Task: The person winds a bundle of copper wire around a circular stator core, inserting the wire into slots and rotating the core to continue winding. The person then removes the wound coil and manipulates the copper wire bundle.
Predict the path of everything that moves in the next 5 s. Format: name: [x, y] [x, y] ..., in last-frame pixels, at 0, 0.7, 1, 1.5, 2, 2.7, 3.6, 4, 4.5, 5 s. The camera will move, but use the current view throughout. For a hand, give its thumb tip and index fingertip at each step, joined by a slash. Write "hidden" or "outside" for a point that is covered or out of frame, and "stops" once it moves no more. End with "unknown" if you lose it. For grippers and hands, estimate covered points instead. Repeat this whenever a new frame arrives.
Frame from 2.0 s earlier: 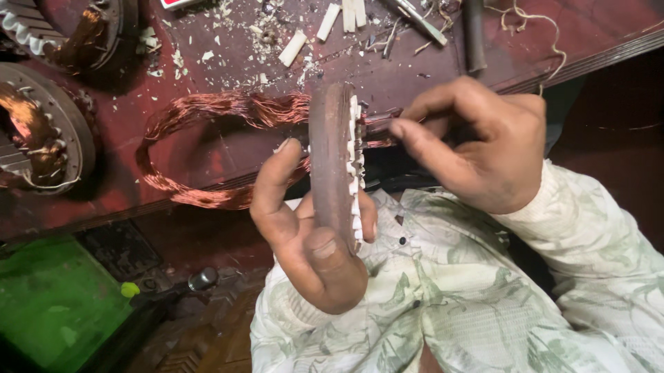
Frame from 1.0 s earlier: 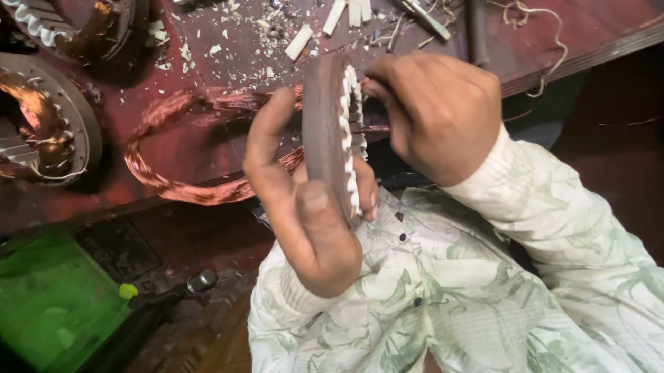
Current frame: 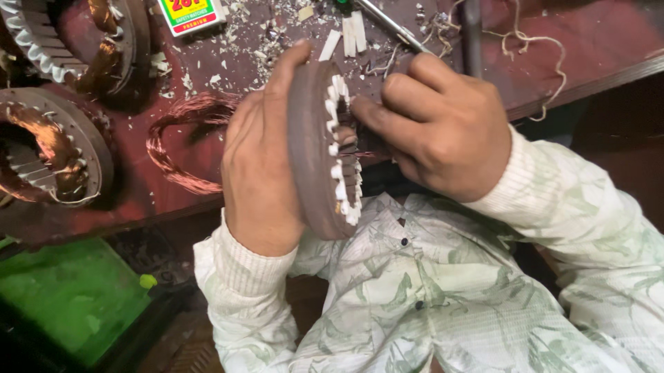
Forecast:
circular stator core with white slot liners: [324, 150] [314, 146] [321, 147] [342, 147] [331, 142] [336, 136] [317, 125] [328, 118] [325, 120] [326, 114]
looped bundle of copper wire: [275, 140] [270, 130] [267, 118] [294, 116] [283, 127] [291, 112] [280, 117] [279, 117] [280, 120] [288, 115]
left hand: [342, 126]/[296, 46] [278, 133]/[244, 101] [371, 208]/[341, 163] [374, 199]/[323, 162] [359, 190]/[321, 166] [349, 195]/[316, 164] [337, 190]/[284, 115] [340, 193]/[308, 157] [341, 195]/[310, 159] [343, 187]/[308, 151]
right hand: [396, 141]/[360, 104] [370, 139]/[363, 111] [374, 142]/[360, 116] [413, 145]/[379, 117] [363, 135]/[366, 113] [363, 144]/[372, 121] [368, 141]/[372, 122] [362, 136]/[366, 115] [363, 149]/[357, 117] [375, 142]/[373, 113]

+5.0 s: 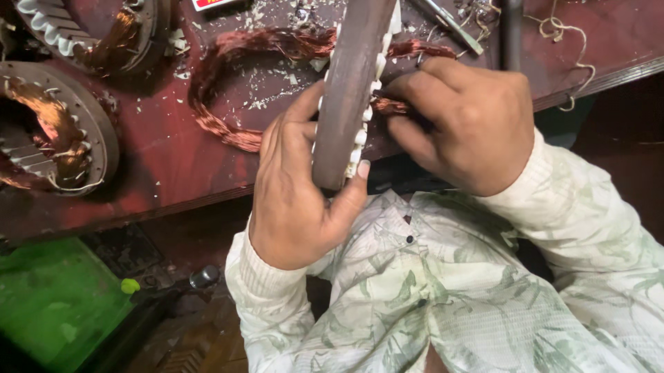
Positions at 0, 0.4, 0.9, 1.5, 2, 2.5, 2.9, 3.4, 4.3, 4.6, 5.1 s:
circular stator core with white slot liners: [352, 89] [345, 120] [336, 121] [345, 113] [329, 128] [332, 131] [344, 128] [348, 130] [352, 122] stops
looped bundle of copper wire: [311, 88] [313, 115] [308, 105] [308, 99] [303, 107] [315, 108] [312, 111] [322, 114] [294, 101] [300, 101] [273, 81]
left hand: [363, 167]/[331, 127] [359, 217]/[318, 133] [316, 149]/[321, 119] [347, 220]/[330, 144] [369, 198]/[308, 152] [371, 203]/[307, 160] [382, 199]/[329, 161] [382, 196]/[331, 164] [382, 193]/[332, 160] [381, 195]/[331, 156] [387, 194]/[338, 153]
right hand: [398, 123]/[400, 91] [396, 136]/[392, 110] [399, 142]/[391, 114] [397, 141]/[394, 111] [411, 133]/[412, 103] [407, 146]/[409, 104] [404, 140]/[394, 112] [413, 123]/[410, 100] [387, 119]/[398, 98] [395, 142]/[393, 106] [371, 137]/[371, 106]

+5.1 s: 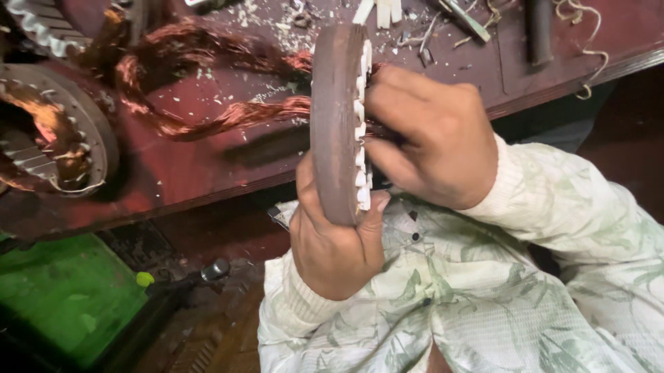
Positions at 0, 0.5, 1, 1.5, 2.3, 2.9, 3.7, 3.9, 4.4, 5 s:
circular stator core with white slot liners: [340, 125] [343, 128] [341, 129] [342, 112] [337, 127] [333, 144] [319, 145] [325, 146] [335, 156] [339, 157]
looped bundle of copper wire: [261, 85] [257, 98] [271, 111] [273, 140] [277, 122] [358, 118] [357, 139] [355, 136] [356, 140] [359, 140]
left hand: [383, 196]/[332, 156] [295, 212]/[219, 206] [298, 138]/[296, 107] [255, 218]/[238, 195] [286, 125]/[232, 51] [344, 121]/[343, 39] [316, 100]/[310, 52] [322, 97]/[308, 56] [338, 114]/[324, 52] [331, 125]/[312, 63]
right hand: [366, 138]/[363, 108] [373, 143]/[376, 120] [366, 146]/[361, 119] [372, 142]/[375, 121] [369, 146]/[362, 128] [396, 129]/[398, 94] [379, 129]/[363, 99] [386, 126]/[382, 102] [386, 127]/[364, 91] [378, 127]/[355, 90]

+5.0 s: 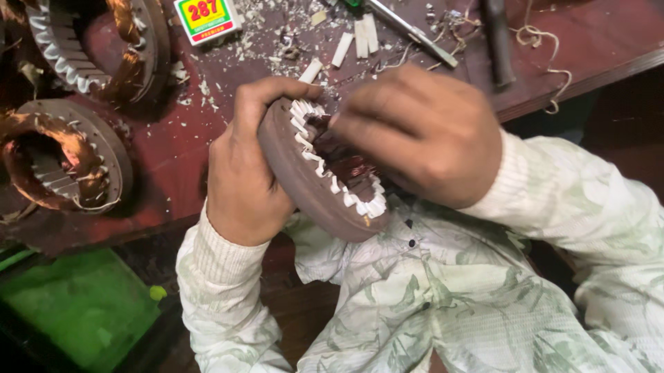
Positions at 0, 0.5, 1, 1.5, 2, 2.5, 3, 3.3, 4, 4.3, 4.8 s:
circular stator core with white slot liners: [324, 169] [323, 173] [324, 184] [317, 173] [319, 177] [316, 173] [322, 174] [321, 178] [319, 176] [318, 174] [318, 181]
looped bundle of copper wire: [340, 153] [344, 150] [351, 151] [335, 154] [331, 142] [334, 141] [331, 152] [341, 139] [329, 149] [322, 155] [312, 141]
left hand: [317, 140]/[295, 88] [314, 131]/[293, 93] [319, 146]/[302, 104] [309, 138]/[293, 91] [306, 138]/[288, 90] [296, 131]/[284, 91] [309, 137]/[285, 96] [307, 141]/[284, 95] [299, 138]/[277, 99] stops
right hand: [357, 141]/[333, 109] [365, 131]/[367, 115] [392, 133]/[413, 126] [370, 144]/[345, 115] [367, 138]/[361, 130] [375, 149]/[351, 128] [358, 142]/[333, 111] [363, 125]/[362, 110] [364, 133]/[346, 100] [353, 150]/[328, 124] [363, 168]/[330, 143]

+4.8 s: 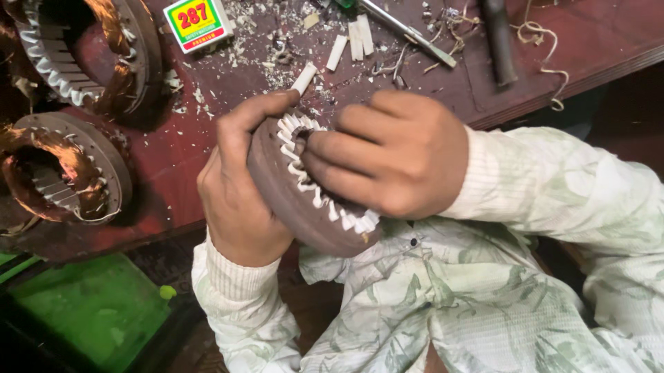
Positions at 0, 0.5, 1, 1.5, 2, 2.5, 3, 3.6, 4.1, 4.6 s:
circular stator core with white slot liners: [313, 185] [305, 179] [262, 184] [271, 184] [293, 165] [317, 141] [355, 133] [244, 148] [221, 156] [243, 111]
looped bundle of copper wire: [307, 145] [350, 166] [359, 150] [385, 105] [387, 98] [347, 124] [352, 136] [401, 107] [482, 146] [433, 255]
left hand: [298, 139]/[271, 101] [299, 138]/[273, 98] [268, 136]/[237, 90] [287, 153]/[212, 79] [276, 148]/[208, 66] [327, 210]/[255, 169] [257, 189]/[246, 183] [292, 166]/[207, 117] [229, 147]/[152, 123] [209, 100]/[166, 80]
right hand: [359, 171]/[325, 147] [378, 137]/[347, 124] [426, 123]/[391, 106] [517, 36]/[512, 18] [387, 180]/[350, 165] [371, 141]/[340, 98] [378, 143]/[383, 126] [369, 128]/[383, 109] [510, 139]/[524, 150] [438, 243]/[438, 238]

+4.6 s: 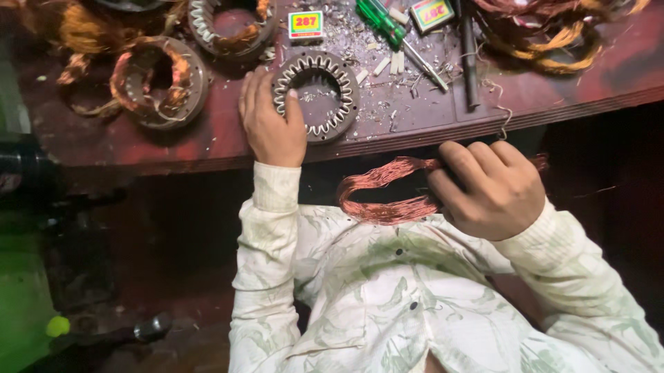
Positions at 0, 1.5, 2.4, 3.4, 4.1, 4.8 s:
looped bundle of copper wire: [436, 186] [398, 184] [425, 185] [365, 176] [383, 165] [403, 166]
left hand: [289, 90]/[268, 70] [266, 217]/[281, 183] [411, 205]/[400, 163] [316, 148]/[336, 149] [343, 174]/[354, 157] [348, 184]/[376, 162]
right hand: [440, 177]/[442, 169] [525, 171]/[512, 128] [461, 171]/[438, 128] [439, 208]/[439, 172] [439, 186]/[422, 185] [459, 163]/[438, 165]

